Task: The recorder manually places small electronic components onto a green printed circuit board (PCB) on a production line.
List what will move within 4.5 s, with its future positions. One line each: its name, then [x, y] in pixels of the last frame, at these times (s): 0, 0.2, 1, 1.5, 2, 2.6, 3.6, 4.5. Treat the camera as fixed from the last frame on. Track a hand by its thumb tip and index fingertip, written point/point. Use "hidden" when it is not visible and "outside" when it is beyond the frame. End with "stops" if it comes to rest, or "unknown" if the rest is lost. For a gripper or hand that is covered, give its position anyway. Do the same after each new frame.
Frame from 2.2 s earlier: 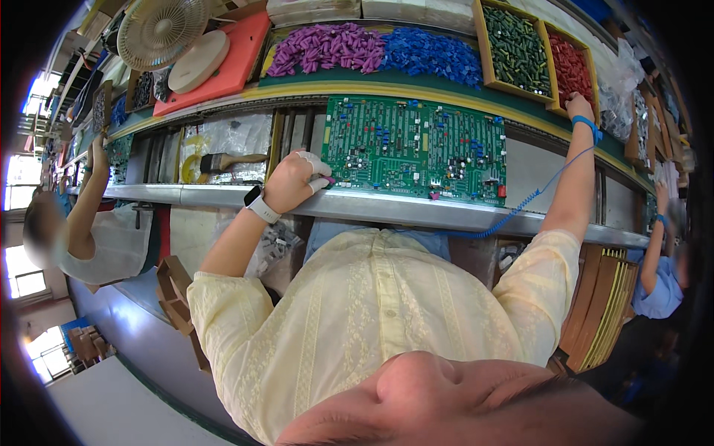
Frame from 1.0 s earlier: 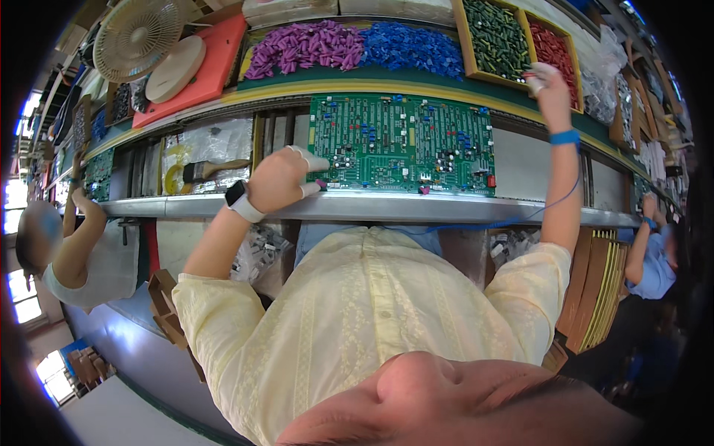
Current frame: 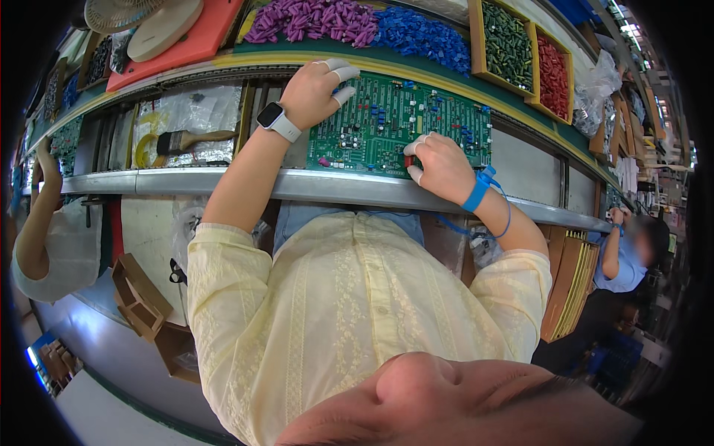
dark green capacitor: hidden hidden [498, 53] [423, 77] [349, 120] [349, 132] hidden hidden
dark green capacitor: hidden hidden hidden hidden [497, 59] [382, 118] [366, 125] hidden
left hand: [350, 88]/[355, 72] [350, 88]/[356, 71] [371, 89]/[379, 71] [428, 84]/[425, 74] [347, 123]/[350, 112] [340, 134]/[345, 127] [318, 131]/[326, 110] [207, 227]/[206, 227]
right hand: [415, 167]/[412, 155] [414, 165]/[412, 154] [497, 55]/[499, 46] [426, 91]/[432, 71] [500, 63]/[500, 62] [386, 124]/[380, 118] [375, 128]/[368, 126] [483, 270]/[481, 263]

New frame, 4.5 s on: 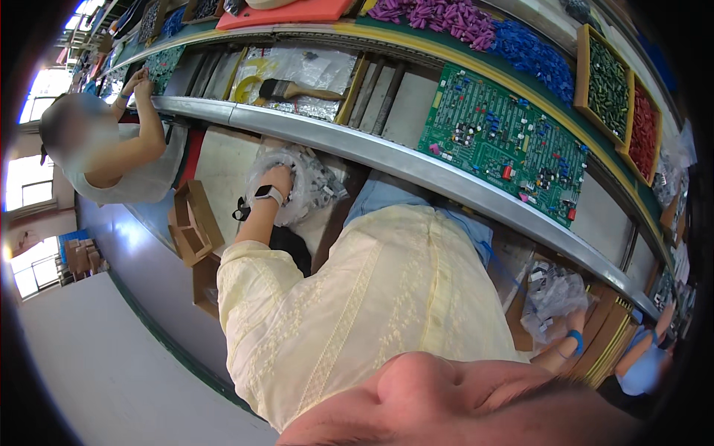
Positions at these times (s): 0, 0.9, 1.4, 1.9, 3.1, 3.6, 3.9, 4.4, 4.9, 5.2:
small gray and white component: hidden [278, 157] [409, 103] [426, 111] [428, 139] [432, 145] [433, 145] [431, 142] [430, 139] [426, 138]
gray rectangular component: hidden hidden hidden [582, 317] [531, 148] [520, 149] [519, 149] [520, 150] [517, 152] [523, 153]
left hand: [287, 180]/[286, 179] [279, 161]/[277, 148] [398, 105]/[400, 94] [422, 119]/[432, 109] [423, 145]/[432, 134] [424, 148]/[431, 142] [425, 149]/[433, 141] [424, 146]/[431, 138] [426, 144]/[432, 136] [421, 142]/[428, 132]

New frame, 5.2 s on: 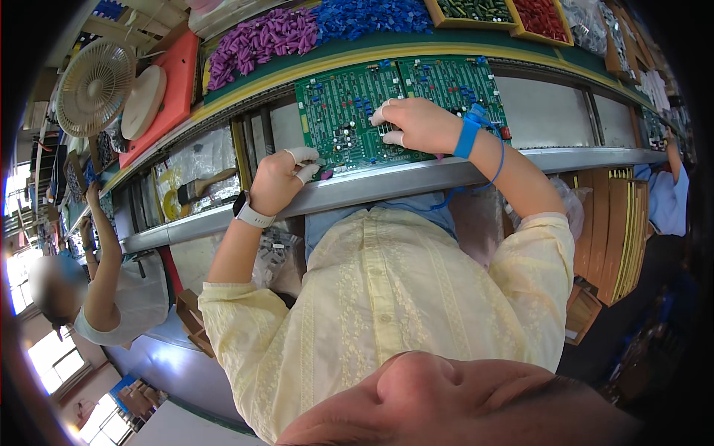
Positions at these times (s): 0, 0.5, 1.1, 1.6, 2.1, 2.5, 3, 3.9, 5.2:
green printed circuit board: [402, 109] [402, 109] [402, 109] [402, 109] [413, 107] [521, 104] [587, 110] stops
cardboard tray of black capacitors: hidden hidden hidden hidden hidden hidden hidden [106, 145] [82, 163]
left hand: [314, 168]/[315, 156] [319, 172]/[322, 161] [316, 167]/[318, 153] [313, 168]/[319, 151] [259, 122]/[254, 108] [259, 117]/[258, 108] [272, 122]/[270, 112] [126, 160]/[123, 164] [84, 171]/[85, 190]
right hand: [387, 139]/[377, 125] [386, 140]/[377, 123] [386, 140]/[377, 123] [350, 192]/[340, 173] [317, 209]/[312, 173] [443, 159]/[456, 149] [525, 123]/[535, 118] [405, 158]/[403, 152] [407, 155]/[410, 152]

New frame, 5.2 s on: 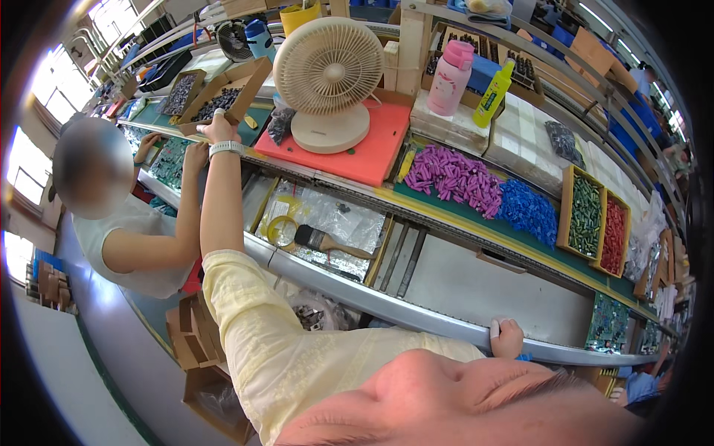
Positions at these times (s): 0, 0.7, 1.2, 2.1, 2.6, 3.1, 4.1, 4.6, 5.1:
cardboard tray of black capacitors: [223, 98] [300, 238] [494, 313] [426, 286] [431, 276] [429, 275] [451, 238] [453, 223] [454, 235]
pile of purple capacitors: [454, 178] [454, 178] [454, 178] [451, 175] [449, 173] [456, 175] [469, 172] stops
left hand: [221, 108]/[201, 121] [248, 307]/[242, 262] [440, 326]/[445, 280] [381, 270]/[389, 254] [387, 251]/[397, 244] [383, 247]/[392, 240] [404, 182]/[424, 192] [423, 191]/[429, 188] [426, 187]/[439, 198]
right hand: [496, 323]/[497, 322] [494, 305]/[492, 294] [538, 299]/[540, 266] [433, 196]/[430, 183] [433, 189]/[433, 176] [422, 181]/[417, 174] [509, 223]/[487, 230] [515, 212]/[487, 214] [514, 220]/[487, 221]

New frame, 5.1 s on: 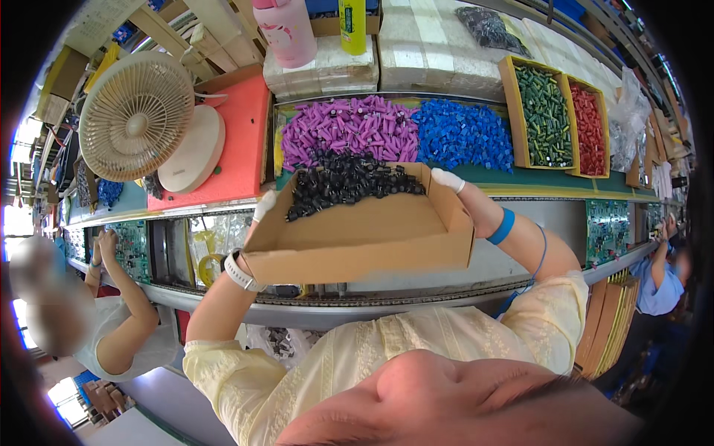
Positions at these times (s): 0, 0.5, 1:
left hand: [299, 178]/[325, 180] [282, 195]/[308, 175] [297, 240]/[299, 193]
right hand: [437, 170]/[404, 177] [437, 177]/[407, 183] [432, 195]/[429, 158]

